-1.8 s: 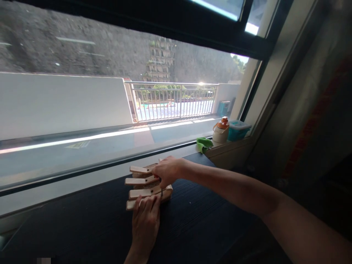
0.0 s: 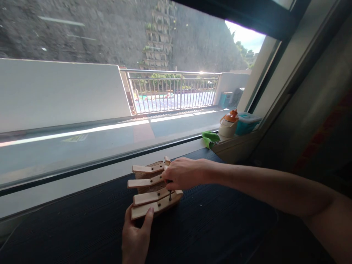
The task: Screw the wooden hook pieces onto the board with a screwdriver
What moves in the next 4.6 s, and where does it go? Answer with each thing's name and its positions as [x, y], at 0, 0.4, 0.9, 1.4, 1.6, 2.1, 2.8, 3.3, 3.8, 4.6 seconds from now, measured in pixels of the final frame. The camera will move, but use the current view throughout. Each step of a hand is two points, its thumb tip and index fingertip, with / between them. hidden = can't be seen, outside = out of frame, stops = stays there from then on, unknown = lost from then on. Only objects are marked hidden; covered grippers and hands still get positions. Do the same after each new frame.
right hand: [167, 188]/[170, 186] [171, 186]/[169, 191] [170, 189]/[167, 187] [167, 189]/[167, 185] [169, 188]/[167, 184] [165, 185]/[166, 180] [168, 187]/[169, 180] [171, 182]/[171, 182] [174, 184]/[170, 187] [171, 188]/[168, 189]

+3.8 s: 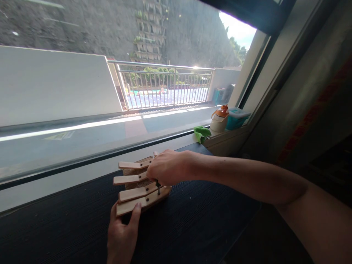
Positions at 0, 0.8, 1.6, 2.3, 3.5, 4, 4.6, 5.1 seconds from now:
right hand: [161, 179]/[158, 182] [158, 182]/[156, 184] [157, 179]/[154, 181] [157, 178]/[155, 182] [160, 181]/[156, 179] [155, 179]/[157, 177] [158, 175]/[157, 175] [161, 175]/[155, 180]

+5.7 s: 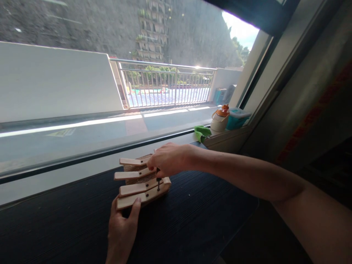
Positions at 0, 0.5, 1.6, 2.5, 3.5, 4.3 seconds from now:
right hand: [159, 175]/[156, 173] [153, 172]/[156, 169] [160, 174]/[156, 177] [158, 173]/[156, 174] [152, 175]/[154, 171] [154, 169]/[157, 170]

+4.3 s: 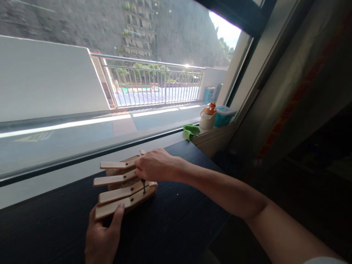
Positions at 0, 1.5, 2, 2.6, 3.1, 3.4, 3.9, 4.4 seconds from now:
right hand: [136, 172]/[141, 172] [133, 175]/[139, 171] [135, 176]/[140, 174] [138, 176]/[139, 176] [138, 176]/[136, 177] [133, 174]/[138, 172] [137, 180]/[138, 182] [136, 180]/[136, 180]

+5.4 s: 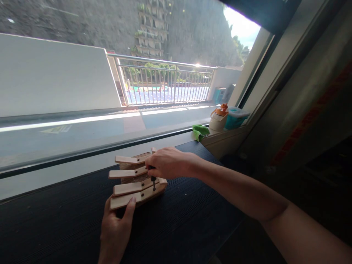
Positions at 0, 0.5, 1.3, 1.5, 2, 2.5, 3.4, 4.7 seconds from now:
right hand: [150, 172]/[151, 172] [153, 176]/[149, 178] [154, 172]/[152, 173] [150, 169]/[153, 169] [154, 174]/[151, 177] [150, 172]/[152, 171] [158, 177]/[153, 179] [149, 174]/[151, 171]

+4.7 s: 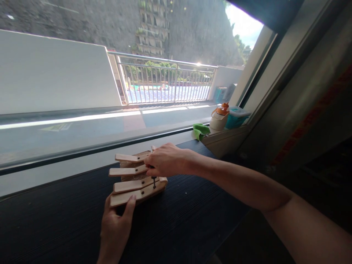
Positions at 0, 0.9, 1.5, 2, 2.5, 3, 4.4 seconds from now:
right hand: [149, 171]/[151, 169] [157, 174]/[153, 175] [148, 173]/[151, 171] [147, 171]/[153, 170] [152, 171]/[152, 174] stops

